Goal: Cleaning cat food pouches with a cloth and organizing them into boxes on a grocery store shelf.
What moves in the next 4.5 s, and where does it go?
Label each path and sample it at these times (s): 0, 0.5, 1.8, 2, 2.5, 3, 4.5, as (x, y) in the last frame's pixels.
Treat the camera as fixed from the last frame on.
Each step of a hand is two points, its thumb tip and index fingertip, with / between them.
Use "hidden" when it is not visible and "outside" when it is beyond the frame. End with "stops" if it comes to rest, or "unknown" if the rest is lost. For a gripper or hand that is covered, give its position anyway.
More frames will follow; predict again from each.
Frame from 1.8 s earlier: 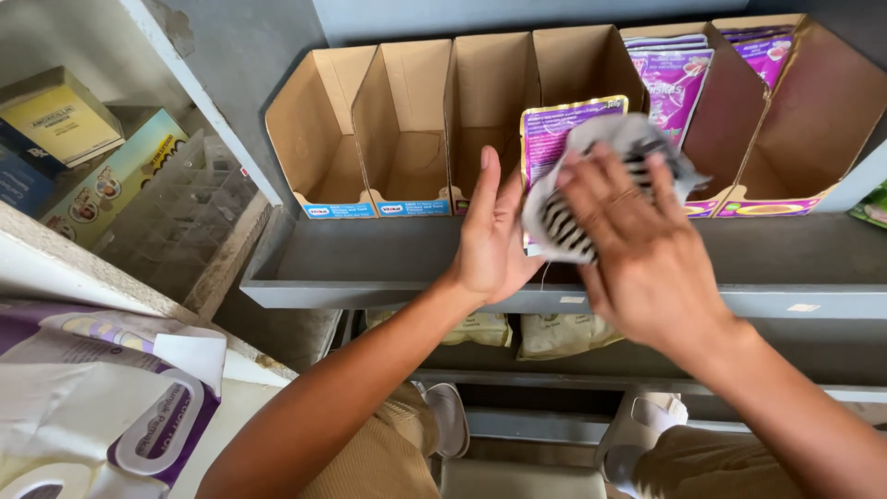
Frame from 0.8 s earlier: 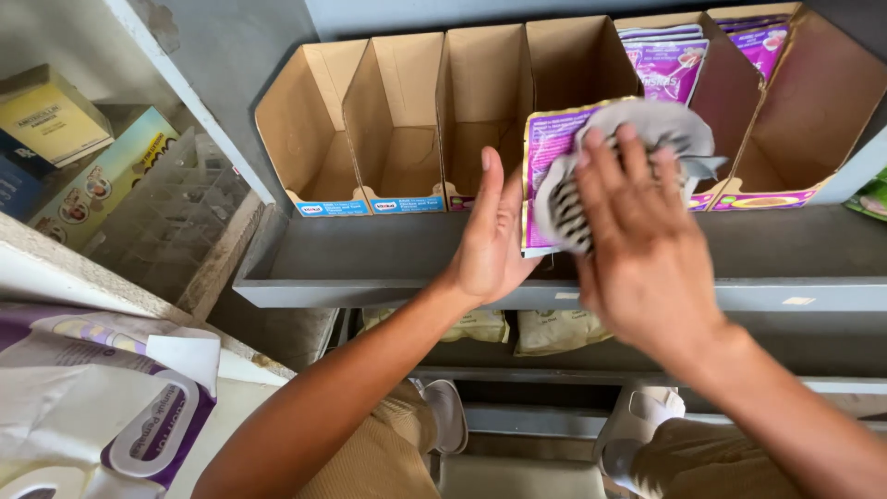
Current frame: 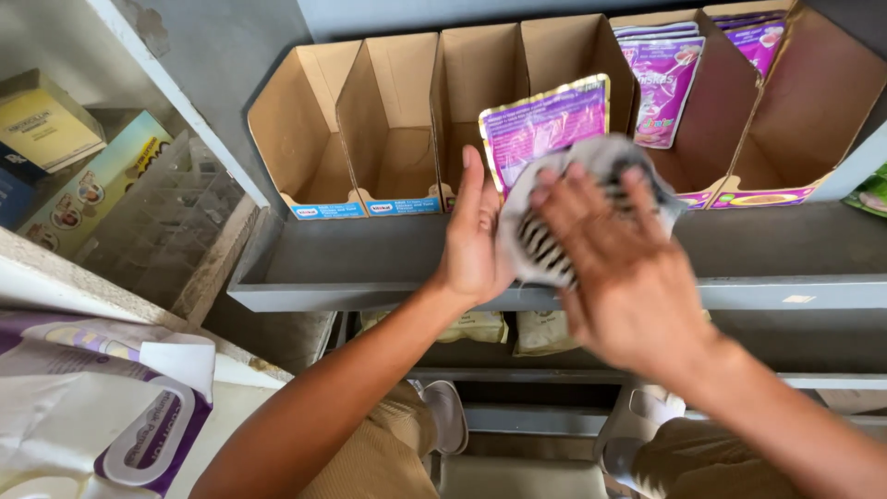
black-and-white striped cloth: (582, 211) (591, 207) (595, 219) (599, 196) (590, 228) (604, 203) (613, 177)
purple Whiskas cat food pouch: (549, 150) (563, 144) (542, 155) (536, 152) (547, 145) (515, 148) (498, 144)
left hand: (466, 157)/(554, 147) (465, 156)/(560, 158) (500, 168)/(536, 153) (499, 161)/(548, 144) (501, 170)/(531, 158) (475, 155)/(534, 134) (447, 142)/(516, 110)
right hand: (574, 279)/(547, 191) (550, 285)/(528, 192) (563, 289)/(560, 197) (575, 263)/(569, 169) (548, 296)/(517, 225) (577, 263)/(563, 178) (646, 235)/(633, 132)

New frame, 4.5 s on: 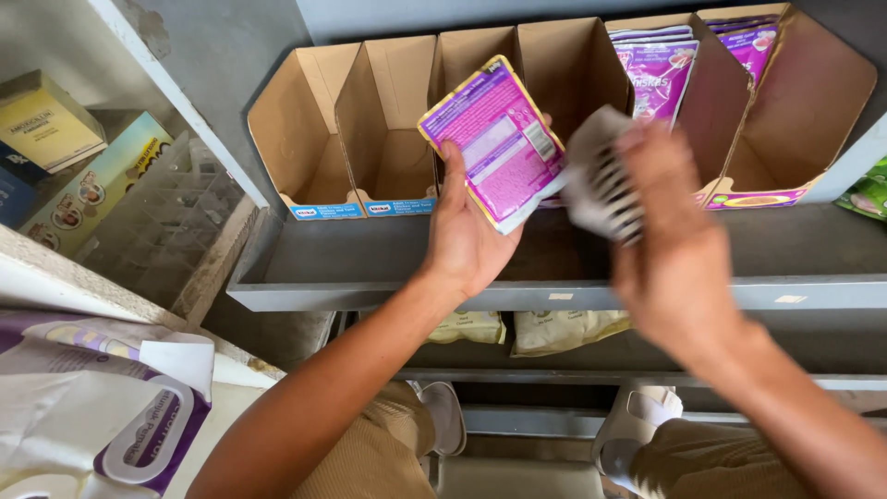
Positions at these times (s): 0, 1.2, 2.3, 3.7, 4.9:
black-and-white striped cloth: (607, 177) (548, 230) (579, 172) (611, 212) (661, 241)
purple Whiskas cat food pouch: (495, 144) (496, 141) (530, 153) (559, 142) outside
left hand: (445, 142)/(513, 111) (441, 143)/(535, 115) (446, 148)/(551, 127) (536, 171)/(509, 83) (883, 34)/outside
right hand: (640, 234)/(626, 133) (574, 275)/(541, 202) (568, 242)/(541, 159) (585, 224)/(586, 153) (631, 280)/(628, 243)

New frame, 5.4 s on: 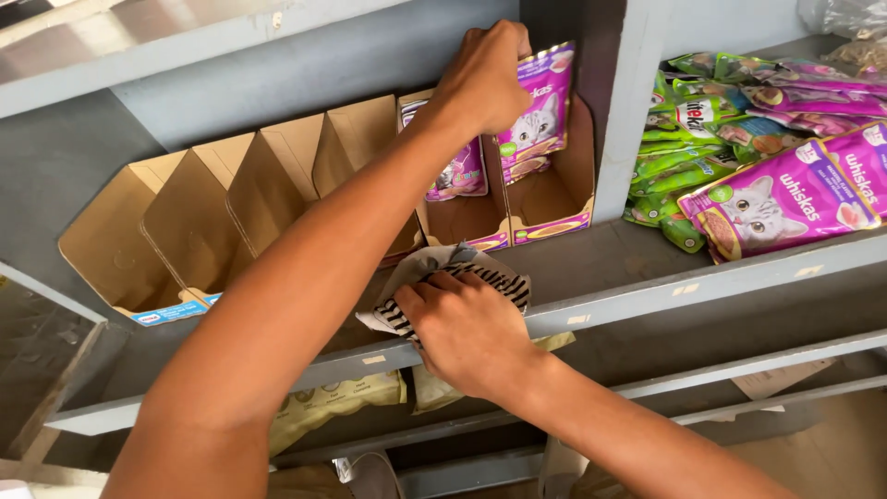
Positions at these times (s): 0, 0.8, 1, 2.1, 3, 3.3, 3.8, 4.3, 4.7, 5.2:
black-and-white striped cloth: (443, 284) (484, 286) (507, 297) (509, 293) (513, 302) (476, 256) (344, 236) (337, 263) (327, 276) (329, 263)
purple Whiskas cat food pouch: (535, 108) (527, 132) stops
purple Whiskas cat food pouch: (776, 204) (776, 204) (776, 204) (776, 204) (788, 146) (477, 115) (340, 242) (287, 238) (289, 229) (311, 263)
left hand: (507, 96)/(520, 68) (532, 140)/(533, 128) (539, 177)/(548, 197) (607, 184)/(587, 194) (745, 167)/(716, 166) (461, 139)/(456, 73) (341, 257)/(349, 209) (246, 248)/(334, 233) (233, 254)/(318, 240) (245, 252)/(341, 209)
right hand: (429, 332)/(415, 298) (424, 331)/(413, 304) (428, 315)/(433, 319) (428, 343)/(421, 329) (450, 311)/(438, 264) (482, 232)/(486, 257) (333, 291)/(310, 238) (312, 318)/(296, 238) (306, 314)/(293, 242) (318, 286)/(313, 225)

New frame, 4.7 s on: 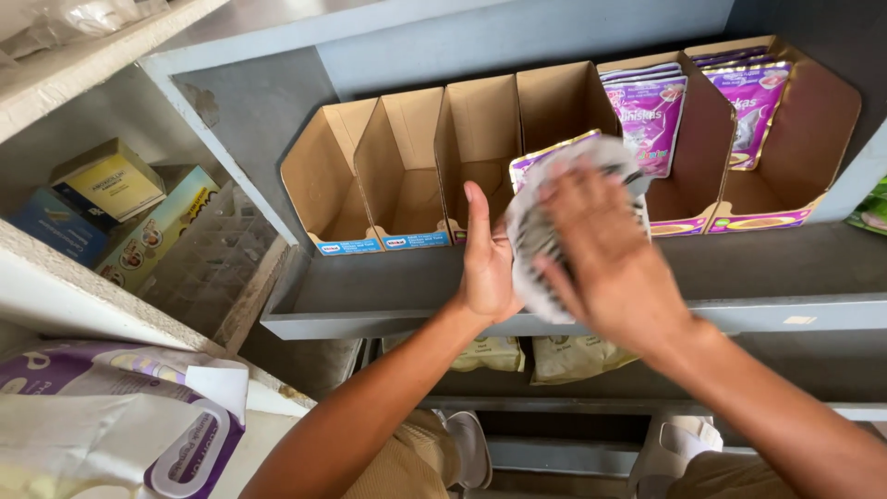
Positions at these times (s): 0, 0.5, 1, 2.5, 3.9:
black-and-white striped cloth: (571, 225) (580, 212) (583, 215) (591, 225) (599, 222)
purple Whiskas cat food pouch: (538, 173) (539, 212) hidden (548, 184) (543, 210)
left hand: (466, 192)/(560, 188) (478, 192)/(568, 162) (468, 194)/(565, 181) (522, 211)/(551, 184) (483, 191)/(577, 169)
right hand: (534, 260)/(548, 186) (553, 234)/(582, 171) (544, 250)/(548, 175) (567, 254)/(580, 180) (580, 241)/(587, 178)

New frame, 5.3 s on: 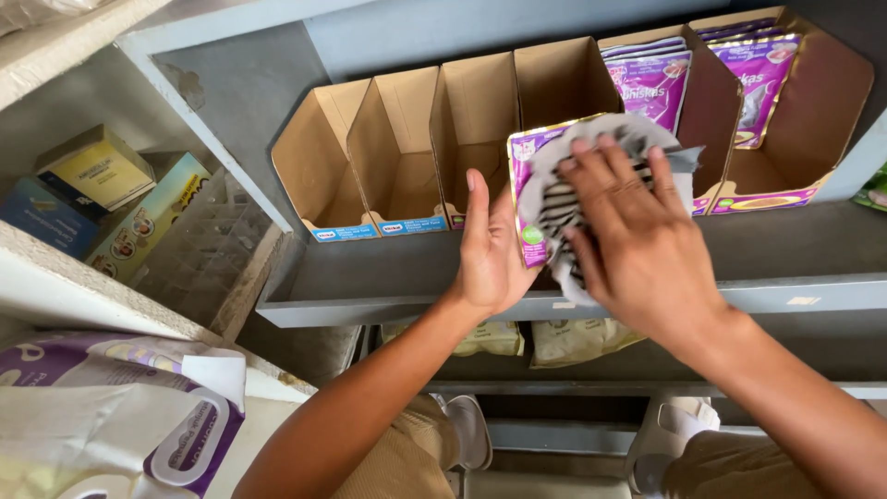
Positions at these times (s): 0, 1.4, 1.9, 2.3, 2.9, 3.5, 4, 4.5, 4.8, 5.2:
black-and-white striped cloth: (599, 201) (593, 223) (593, 215) (585, 224) (585, 231) (584, 229) (594, 217) (599, 211) (594, 215) (591, 220)
purple Whiskas cat food pouch: (538, 187) (571, 149) (572, 145) (551, 156) (545, 162) (551, 160) (569, 147) (549, 167) (539, 170) (540, 169)
left hand: (469, 176)/(560, 147) (477, 182)/(563, 170) (489, 188)/(567, 175) (472, 177)/(546, 164) (476, 175)/(543, 153) (475, 176)/(546, 165) (490, 182)/(570, 177) (478, 176)/(558, 154) (491, 177)/(544, 153) (493, 176)/(546, 148)
right hand: (576, 227)/(572, 161) (557, 267)/(535, 206) (565, 259)/(547, 193) (547, 266)/(526, 222) (567, 264)/(547, 201) (564, 269)/(537, 209) (569, 260)/(548, 191) (575, 242)/(561, 182) (568, 251)/(556, 189) (575, 252)/(567, 185)

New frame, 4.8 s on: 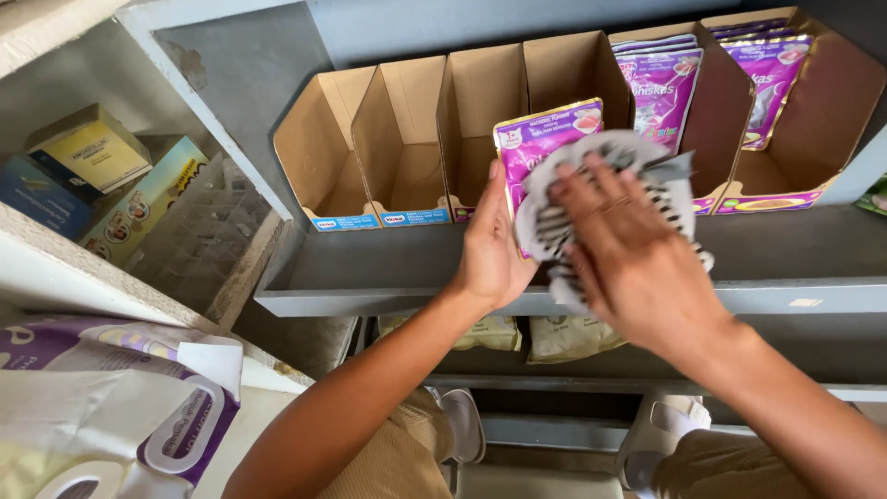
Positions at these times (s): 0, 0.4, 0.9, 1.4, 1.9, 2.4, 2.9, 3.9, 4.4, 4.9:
black-and-white striped cloth: (603, 211) (600, 215) (605, 210) (594, 226) (599, 211) (579, 235) (585, 224) (582, 247) (596, 220) (590, 243)
purple Whiskas cat food pouch: (547, 164) (549, 162) (550, 168) (574, 150) (552, 168) (547, 158) (568, 153) (537, 159) (527, 167) (540, 160)
left hand: (499, 169)/(553, 147) (501, 168)/(555, 141) (499, 167)/(560, 149) (489, 171)/(571, 168) (488, 167)/(562, 141) (477, 168)/(549, 152) (491, 173)/(580, 169) (521, 182)/(554, 184) (498, 164)/(563, 146) (506, 167)/(578, 150)
right hand: (575, 247)/(565, 183) (582, 248)/(577, 179) (588, 236)/(582, 169) (559, 273)/(539, 207) (586, 235)/(583, 170) (566, 268)/(547, 207) (575, 260)/(563, 186) (556, 287)/(534, 219) (588, 251)/(574, 186) (553, 299)/(525, 244)

